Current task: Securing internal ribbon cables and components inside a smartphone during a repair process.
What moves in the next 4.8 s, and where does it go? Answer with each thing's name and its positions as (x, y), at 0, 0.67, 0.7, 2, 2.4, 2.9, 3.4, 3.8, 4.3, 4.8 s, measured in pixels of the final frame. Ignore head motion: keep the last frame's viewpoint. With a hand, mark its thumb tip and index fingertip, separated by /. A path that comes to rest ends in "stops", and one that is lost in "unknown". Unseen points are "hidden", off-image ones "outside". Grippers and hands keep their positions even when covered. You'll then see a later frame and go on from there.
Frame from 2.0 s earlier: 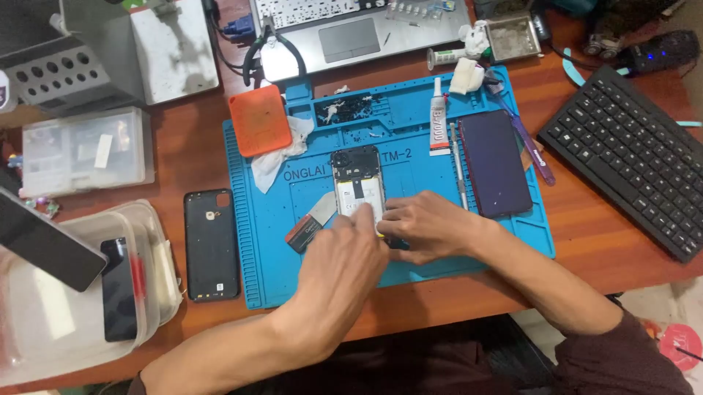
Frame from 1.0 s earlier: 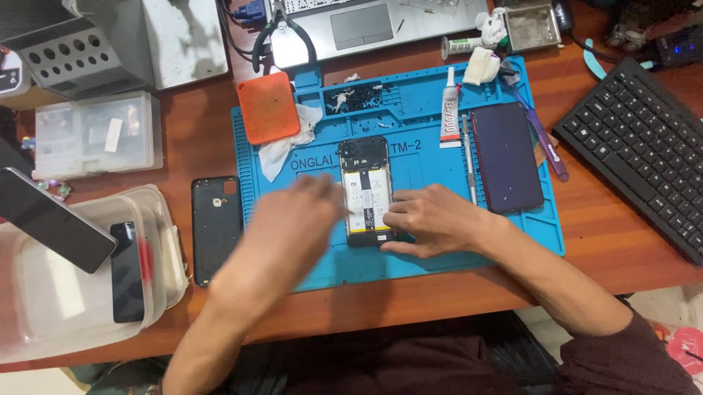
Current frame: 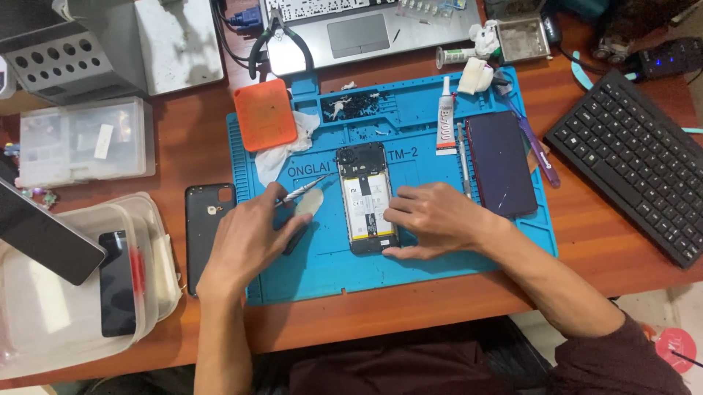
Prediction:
metal tweezers: (299, 192) (346, 195) (346, 196) (348, 200) (350, 191) stops
left hand: (305, 219)/(285, 207) (338, 197)/(335, 196) (339, 197)/(337, 195) (342, 203)/(335, 202) (335, 199)/(327, 197) (338, 200)/(329, 197) (336, 199)/(328, 194) (339, 199)/(332, 198) (340, 201)/(334, 196) (348, 201)/(343, 195)
right hand: (387, 252)/(397, 222) (381, 200)/(375, 186) (380, 199)/(374, 188) (385, 192)/(381, 191) (394, 179)/(390, 176) (394, 178)/(388, 174) (393, 179)/(388, 174) (395, 177)/(389, 173) (396, 177)/(391, 173) (397, 171)/(392, 169)

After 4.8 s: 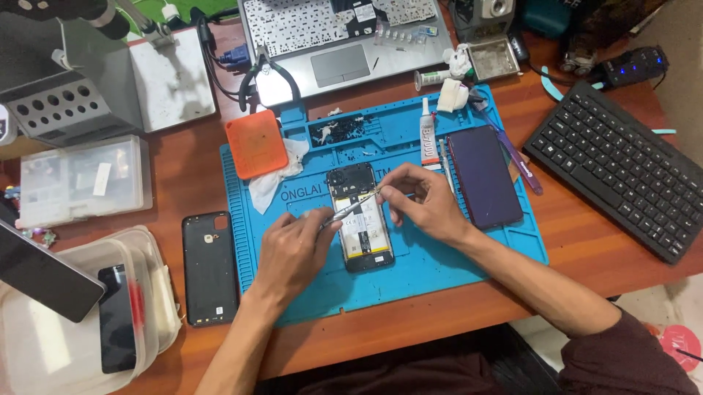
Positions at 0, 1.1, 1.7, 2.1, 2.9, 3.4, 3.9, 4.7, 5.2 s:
metal tweezers: (342, 213) (341, 213) (339, 216) (340, 216) (337, 219) (335, 222) (329, 224) (358, 229) hidden
left hand: (338, 221)/(333, 216) (338, 221)/(336, 213) (336, 224)/(334, 215) (337, 222)/(334, 217) (332, 226)/(329, 222) (333, 226)/(331, 222) (334, 226)/(331, 218) (345, 234)/(336, 246) (335, 261)/(358, 254)
right hand: (383, 189)/(379, 188) (381, 192)/(377, 191) (380, 194)/(374, 191) (380, 193)/(374, 192) (377, 202)/(371, 197) (376, 206)/(369, 201) (376, 206)/(367, 201) (366, 239)/(357, 229) (379, 253)/(392, 240)

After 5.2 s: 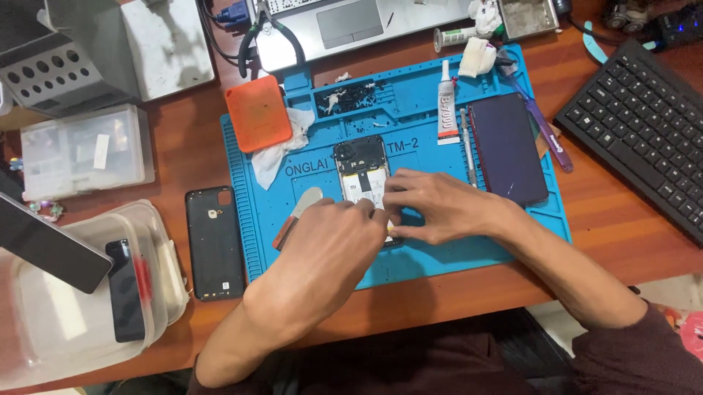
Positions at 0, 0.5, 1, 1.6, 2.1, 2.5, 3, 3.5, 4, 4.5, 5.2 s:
left hand: (340, 242)/(364, 235) (344, 251)/(384, 209) (361, 258)/(392, 241) (366, 235)/(379, 234) (360, 247)/(374, 239) (355, 247)/(375, 231) (375, 224)/(373, 233) (377, 229)/(381, 251) (354, 237)/(389, 198) (345, 195)/(338, 206) (347, 192)/(336, 198)
right hand: (388, 233)/(402, 221) (396, 232)/(383, 211) (407, 219)/(397, 217) (399, 244)/(390, 220) (399, 236)/(397, 226) (395, 232)/(398, 224) (397, 227)/(382, 221) (398, 227)/(403, 223) (393, 232)/(382, 213) (388, 205)/(379, 202) (386, 192)/(383, 196)

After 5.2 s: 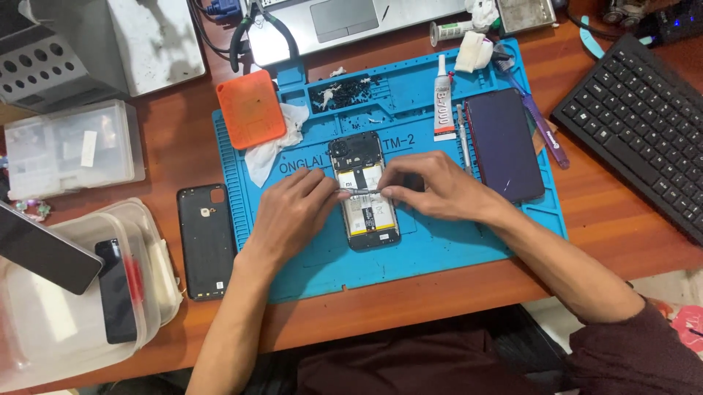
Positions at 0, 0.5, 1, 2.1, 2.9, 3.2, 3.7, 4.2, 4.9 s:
left hand: (344, 190)/(332, 195) (347, 188)/(337, 188) (345, 188)/(336, 188) (332, 178)/(323, 183) (335, 186)/(324, 191) (332, 200)/(328, 195) (348, 239)/(366, 232) (361, 241)/(377, 245) (400, 231)/(408, 222)
right hand: (383, 189)/(381, 193) (386, 189)/(380, 189) (383, 190)/(377, 187) (385, 187)/(381, 181) (382, 184)/(381, 185) (379, 193)/(376, 193) (381, 211)/(372, 203) (389, 203)/(372, 204) (382, 215)/(374, 207)

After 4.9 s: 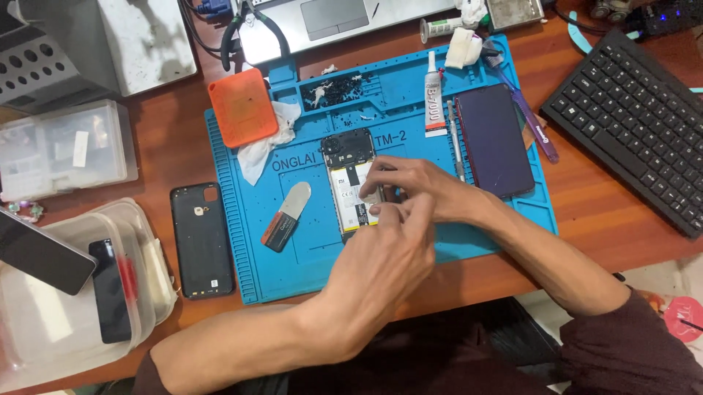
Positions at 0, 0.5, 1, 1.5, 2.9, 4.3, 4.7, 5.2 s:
left hand: (390, 225)/(398, 216) (380, 227)/(384, 252) (394, 231)/(389, 231) (389, 236)/(387, 245) (332, 190)/(317, 197) (342, 195)/(329, 194) stops
right hand: (373, 210)/(365, 202) (382, 205)/(366, 203) (372, 211)/(364, 201) (371, 210)/(365, 199) (366, 196)/(364, 190) (372, 179)/(368, 182) (369, 189)/(364, 184) (369, 187)/(365, 188)

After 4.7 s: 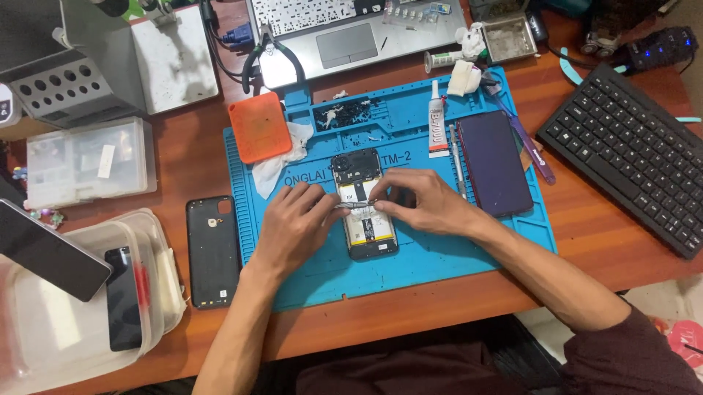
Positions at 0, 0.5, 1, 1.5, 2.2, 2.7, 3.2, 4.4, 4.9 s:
metal tweezers: (347, 205) (348, 205) (348, 206) (344, 201) (343, 202) (345, 204) (364, 204) hidden hidden
left hand: (346, 209)/(335, 207) (348, 208)/(337, 207) (348, 208)/(337, 208) (338, 199)/(326, 202) (333, 199)/(318, 209) (335, 202)/(320, 212) (353, 208)/(344, 206) (346, 241)/(360, 240) (357, 262)/(400, 225)
right hand: (378, 206)/(372, 201) (377, 203)/(374, 204) (377, 199)/(373, 200) (385, 188)/(381, 193) (381, 195)/(378, 196) (382, 199)/(377, 200) (383, 204)/(378, 204) (381, 208)/(371, 198) (382, 217)/(373, 203)

